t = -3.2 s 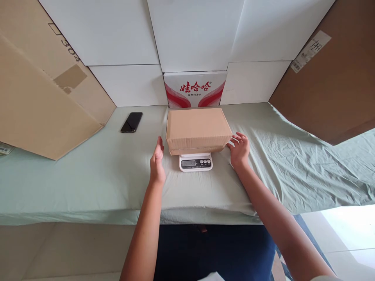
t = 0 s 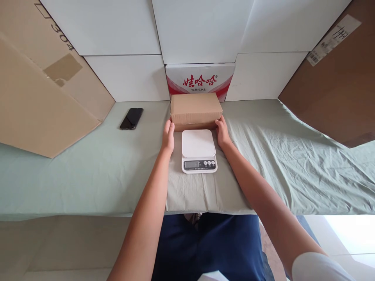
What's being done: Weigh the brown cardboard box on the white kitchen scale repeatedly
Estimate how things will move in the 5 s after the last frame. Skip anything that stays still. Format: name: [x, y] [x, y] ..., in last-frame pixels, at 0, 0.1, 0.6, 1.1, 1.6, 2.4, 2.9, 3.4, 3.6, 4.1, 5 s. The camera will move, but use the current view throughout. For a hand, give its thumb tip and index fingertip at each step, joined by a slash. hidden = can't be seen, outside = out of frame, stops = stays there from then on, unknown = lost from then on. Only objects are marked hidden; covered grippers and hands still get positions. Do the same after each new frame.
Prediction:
small brown cardboard box: [196, 112] [197, 112] [197, 111] [197, 111] [196, 112] [202, 105] [201, 128] stops
left hand: [172, 122]/[175, 116] [173, 122]/[175, 116] [162, 119]/[165, 115] [162, 119]/[167, 115] [167, 120]/[172, 115] [165, 147]/[166, 125] [165, 160]/[167, 140] [168, 158]/[167, 140] [167, 158]/[168, 141] [144, 158]/[136, 141] [146, 155]/[145, 141]

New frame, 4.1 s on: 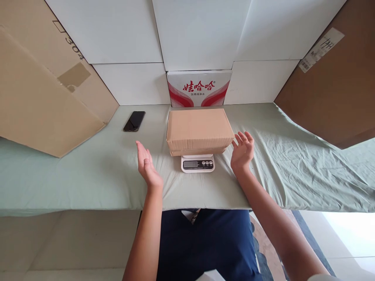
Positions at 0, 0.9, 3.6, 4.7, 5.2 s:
small brown cardboard box: [200, 132] [200, 132] [199, 132] [196, 115] [197, 114]
left hand: [146, 157]/[139, 141] [148, 155]/[147, 142] [169, 153]/[170, 140] [175, 129]/[176, 122] [176, 128]/[175, 119]
right hand: [244, 142]/[243, 133] [253, 139]/[244, 134] [224, 145]/[224, 134] [212, 124]/[215, 114] [214, 123]/[216, 115]

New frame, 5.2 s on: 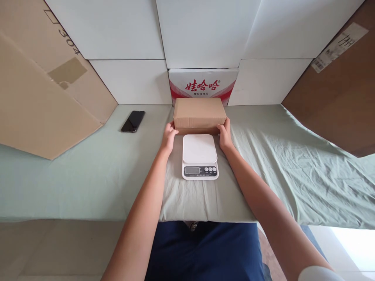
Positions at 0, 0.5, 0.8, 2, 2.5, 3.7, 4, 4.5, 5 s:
small brown cardboard box: [200, 116] [199, 115] [202, 110] [206, 135] [206, 136] [205, 136] [206, 136] [203, 110] [198, 116]
left hand: [177, 130]/[176, 119] [178, 129]/[183, 122] [183, 128]/[184, 117] [177, 164]/[173, 145] [168, 162]/[158, 142] [173, 161]/[169, 142] [176, 162]/[171, 144] [174, 136]/[174, 125] [173, 127]/[178, 122]
right hand: [219, 125]/[220, 117] [216, 127]/[215, 121] [219, 125]/[221, 114] [227, 157]/[231, 139] [271, 147]/[268, 136] unknown

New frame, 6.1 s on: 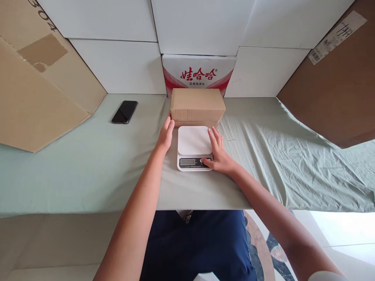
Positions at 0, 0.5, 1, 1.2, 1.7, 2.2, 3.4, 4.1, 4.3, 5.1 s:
small brown cardboard box: [197, 108] [197, 108] [197, 107] [197, 108] [197, 108] [197, 107] [198, 100] [200, 128] stops
left hand: [172, 119]/[175, 113] [173, 119]/[176, 113] [173, 119]/[176, 113] [172, 118]/[176, 113] [171, 118]/[176, 114] [173, 119]/[176, 112] [169, 125]/[171, 111] [163, 159]/[166, 139] [165, 159]/[166, 137] [166, 157]/[166, 136]
right hand: [203, 159]/[207, 129] [216, 132]/[225, 117] [209, 123]/[214, 114] [209, 124]/[213, 114] [209, 124]/[213, 114] [210, 124]/[214, 111] [213, 124]/[220, 107] [216, 148]/[227, 132] stops

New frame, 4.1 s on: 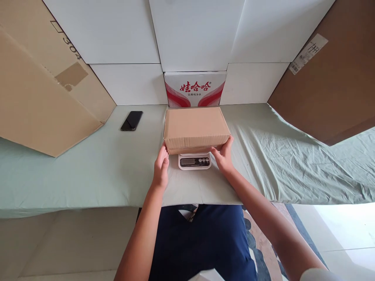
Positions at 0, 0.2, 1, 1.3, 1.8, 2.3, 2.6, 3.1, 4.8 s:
left hand: [166, 158]/[168, 141] [168, 157]/[168, 140] [168, 156]/[168, 139] [169, 156]/[169, 139] [169, 157]/[169, 139] [152, 155]/[152, 139] [154, 155]/[155, 139] [156, 154]/[157, 139] unknown
right hand: [211, 147]/[221, 134] [211, 146]/[221, 135] [211, 146]/[222, 132] [212, 146]/[222, 132] [211, 147]/[221, 132] [239, 136]/[241, 131] [233, 137]/[234, 131] [231, 137]/[231, 131] [207, 129]/[216, 119]

